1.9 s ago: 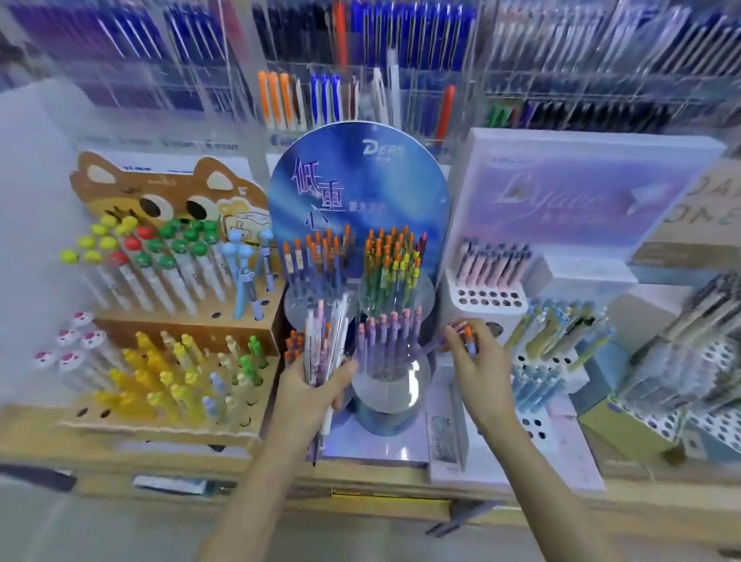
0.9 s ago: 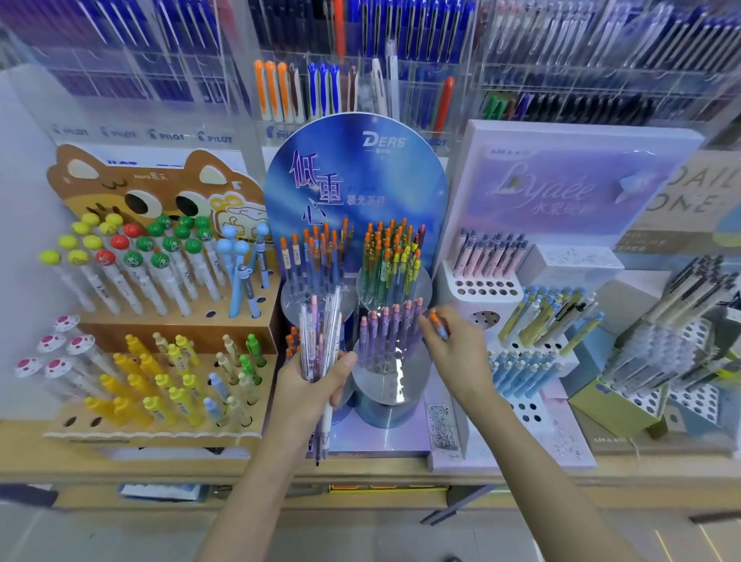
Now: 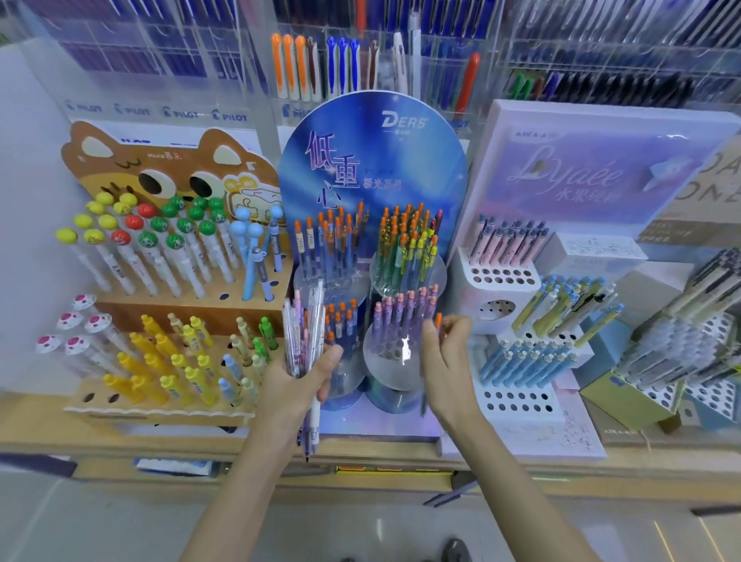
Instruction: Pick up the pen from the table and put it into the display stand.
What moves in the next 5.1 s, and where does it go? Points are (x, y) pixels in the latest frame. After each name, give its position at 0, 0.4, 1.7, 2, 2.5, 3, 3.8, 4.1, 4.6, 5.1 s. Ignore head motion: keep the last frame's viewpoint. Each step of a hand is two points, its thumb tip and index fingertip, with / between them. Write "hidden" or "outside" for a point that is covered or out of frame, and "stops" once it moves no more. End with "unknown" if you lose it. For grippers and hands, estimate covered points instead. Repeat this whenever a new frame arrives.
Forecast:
bundle of assorted pens: (307, 350) (268, 367) (236, 373) (234, 372) (231, 363) (232, 360) (231, 363) (224, 366) (256, 386) (341, 388)
blue pen with orange top: (431, 362) (375, 340) (326, 403) (323, 393) (321, 375) (321, 365) (328, 368) hidden hidden hidden
left hand: (337, 345)/(328, 352) (300, 349)/(290, 366) (261, 370)/(256, 370) (258, 370)/(253, 372) (257, 359)/(252, 361) (258, 357)/(254, 356) (260, 358)/(255, 358) (250, 355)/(254, 361) (287, 386)/(285, 384) (378, 404)/(369, 397)
right hand: (428, 320)/(432, 333) (385, 322)/(379, 321) (348, 399)/(351, 383) (337, 385)/(335, 373) (323, 375)/(328, 361) (327, 361)/(333, 350) (314, 366)/(328, 376) (288, 328)/(284, 344) (292, 344)/(298, 358) (370, 333)/(367, 335)

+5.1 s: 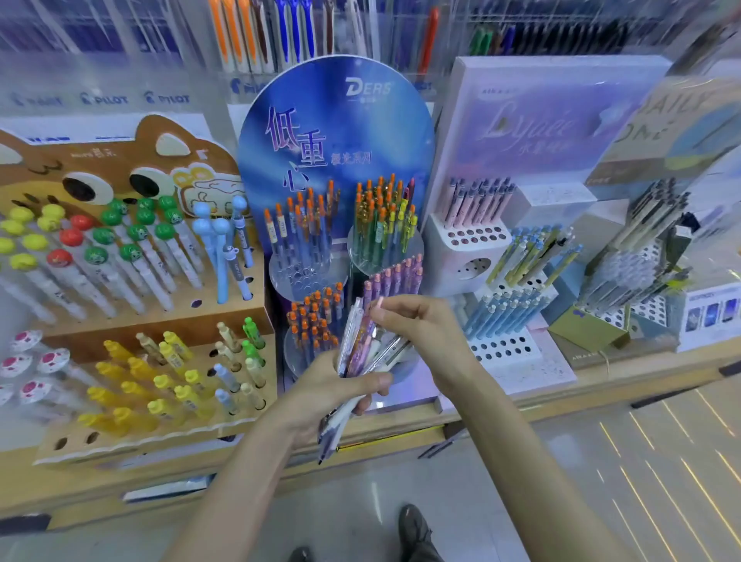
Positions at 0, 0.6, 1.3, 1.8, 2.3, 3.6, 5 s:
bundle of assorted pens: (353, 371) (364, 385) (356, 377) (350, 366) (380, 351) (361, 359) (255, 404)
purple pen with pink top: (366, 336) (420, 292) (408, 301) (403, 300) hidden hidden hidden
blue pen with orange top: hidden hidden hidden hidden (368, 330) (366, 332) (362, 367)
clear gel pen: hidden hidden hidden hidden hidden (414, 319) (411, 348)
cream gel pen: hidden hidden hidden hidden hidden (425, 320) (419, 353)
left hand: (393, 378)/(382, 374) (397, 380)/(386, 378) (381, 353)/(382, 369) (374, 344)/(376, 359) (409, 334)/(411, 326) (386, 333)/(394, 336) (280, 373)/(277, 385)
right hand: (372, 312)/(370, 315) (439, 273)/(431, 268) (417, 291)/(415, 278) (405, 282)/(418, 275) (393, 303)/(382, 326) (374, 304)/(371, 304) (391, 339)/(389, 353)

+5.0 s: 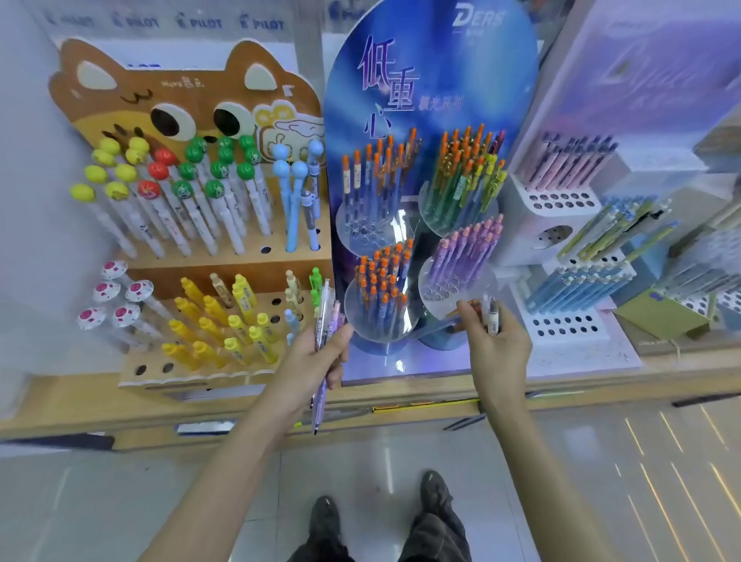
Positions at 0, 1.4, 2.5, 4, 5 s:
bundle of assorted pens: (325, 351) (314, 346) (455, 301) (423, 311) (456, 299)
blue pen with orange top: (431, 328) (389, 316) hidden hidden hidden
purple pen with pink top: (325, 365) (313, 365) (538, 279) (489, 255) hidden
clear gel pen: (485, 313) (406, 318) (611, 256) (519, 249) (523, 293)
cream gel pen: (493, 319) (414, 322) (623, 255) (531, 255) (528, 298)
white gel pen: hidden hidden (465, 321) (428, 335) (458, 315)
left hand: (350, 324)/(347, 336) (342, 327)/(338, 331) (467, 291)/(471, 298) (433, 304)/(430, 306) (462, 281)/(468, 298)
right hand: (465, 302)/(460, 316) (382, 314)/(399, 321) (573, 236)/(574, 250) (506, 239)/(503, 239) (503, 266)/(504, 265)

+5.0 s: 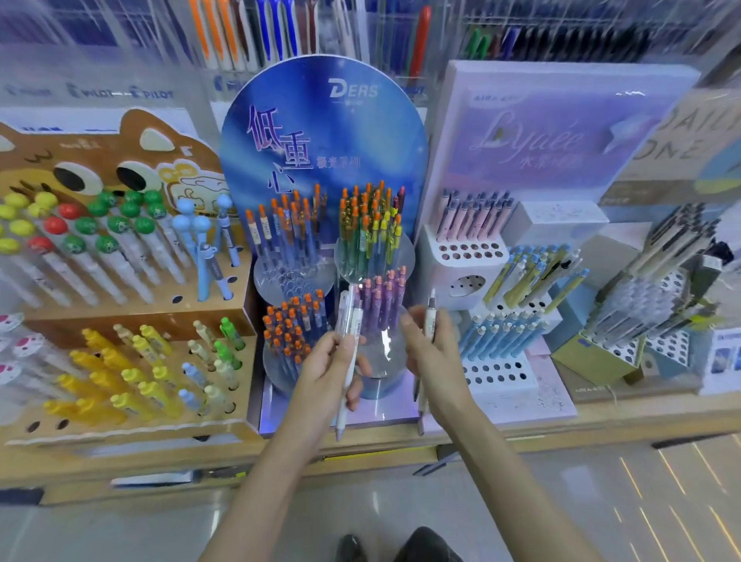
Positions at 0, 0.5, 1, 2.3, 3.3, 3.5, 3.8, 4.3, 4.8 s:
bundle of assorted pens: (347, 353) (434, 331) (545, 327) (620, 349) hidden hidden hidden hidden hidden
clear gel pen: (424, 345) (495, 329) (602, 310) (644, 339) hidden hidden hidden hidden hidden
cream gel pen: (428, 351) (501, 351) (615, 346) (664, 337) outside (720, 323) (696, 339) (700, 340) outside
clear gel pen: (343, 324) (433, 310) (543, 321) (617, 334) (710, 319) (685, 327) (664, 338) (672, 339) hidden
white gel pen: (348, 371) (435, 347) (548, 335) (626, 368) (651, 371) (636, 368) (628, 361) (636, 358) (657, 323)
left hand: (353, 335)/(361, 353) (441, 323)/(447, 339) (572, 343)/(569, 342) (634, 342)/(631, 344) (661, 368)/(652, 370) (645, 364)/(638, 367) (635, 357)/(628, 360) (641, 350)/(639, 357) (657, 318)/(657, 326)
right hand: (403, 318)/(406, 317) (495, 307)/(477, 308) (606, 300)/(578, 301) (637, 331)/(652, 342) outside/(736, 288) (709, 312)/(689, 303) (675, 330)/(660, 318) (667, 335)/(675, 335) outside

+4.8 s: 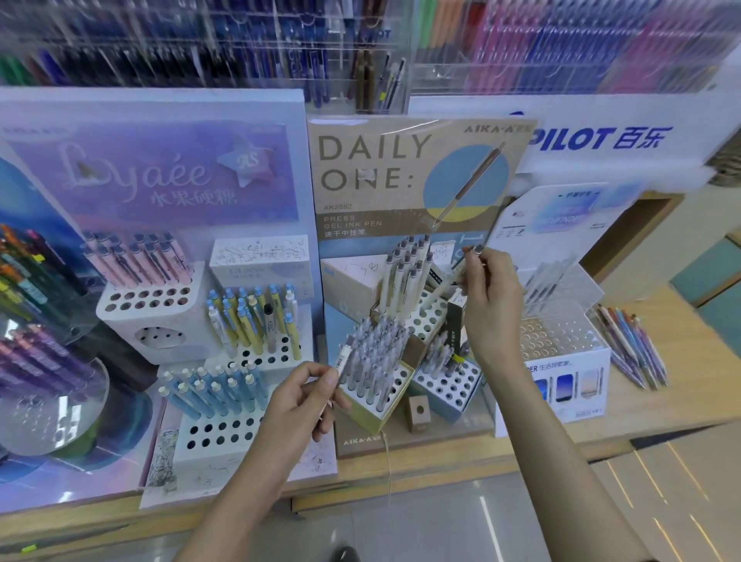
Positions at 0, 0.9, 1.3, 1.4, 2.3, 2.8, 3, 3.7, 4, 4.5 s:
cream gel pen: (454, 276) (423, 277) hidden hidden hidden hidden hidden hidden hidden hidden
white gel pen: (336, 377) (351, 356) (408, 315) (426, 307) (444, 270) (437, 266) (436, 269) hidden hidden hidden
left hand: (333, 372)/(340, 380) (352, 349)/(368, 349) (401, 315)/(413, 336) (422, 310)/(433, 330) (415, 275)/(410, 261) (409, 281)/(398, 261) (412, 277)/(399, 259) (641, 333)/(643, 326) (634, 343)/(612, 342) (574, 307)/(563, 302)
right hand: (471, 255)/(460, 271) (431, 254)/(442, 278) (422, 301)/(412, 307) (427, 297)/(428, 312) (444, 257)/(456, 266) (436, 253)/(427, 247) (434, 251)/(426, 246) (678, 341)/(668, 334) (664, 338)/(661, 339) (641, 333)/(648, 342)

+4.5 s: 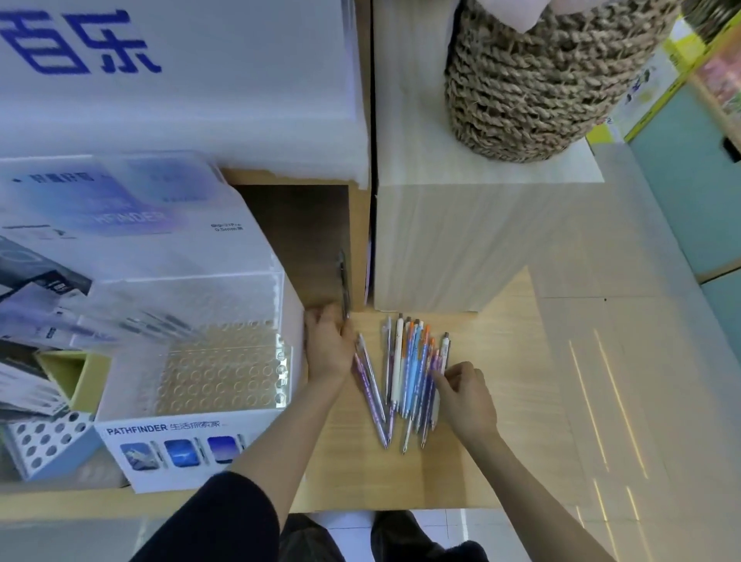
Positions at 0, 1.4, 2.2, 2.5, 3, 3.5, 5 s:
bunch of white, purple and blue pens: (386, 380) (402, 373) (364, 388) (351, 392) (337, 397) (273, 416) outside
white and purple pen pair: (437, 382) (438, 381) (420, 380) (427, 381) (446, 391) (358, 407) outside
blue pen with orange top: hidden hidden hidden (422, 367) (441, 377) (330, 384) outside
left hand: (348, 318)/(344, 308) (423, 362)/(400, 375) (384, 382)/(382, 379) (376, 391)/(371, 373) (380, 401)/(375, 401) (323, 409)/(318, 411) outside
right hand: (433, 366)/(444, 377) (434, 370)/(438, 369) (410, 372)/(424, 370) (420, 374)/(426, 374) (424, 354)/(439, 372) (326, 356)/(308, 359) outside

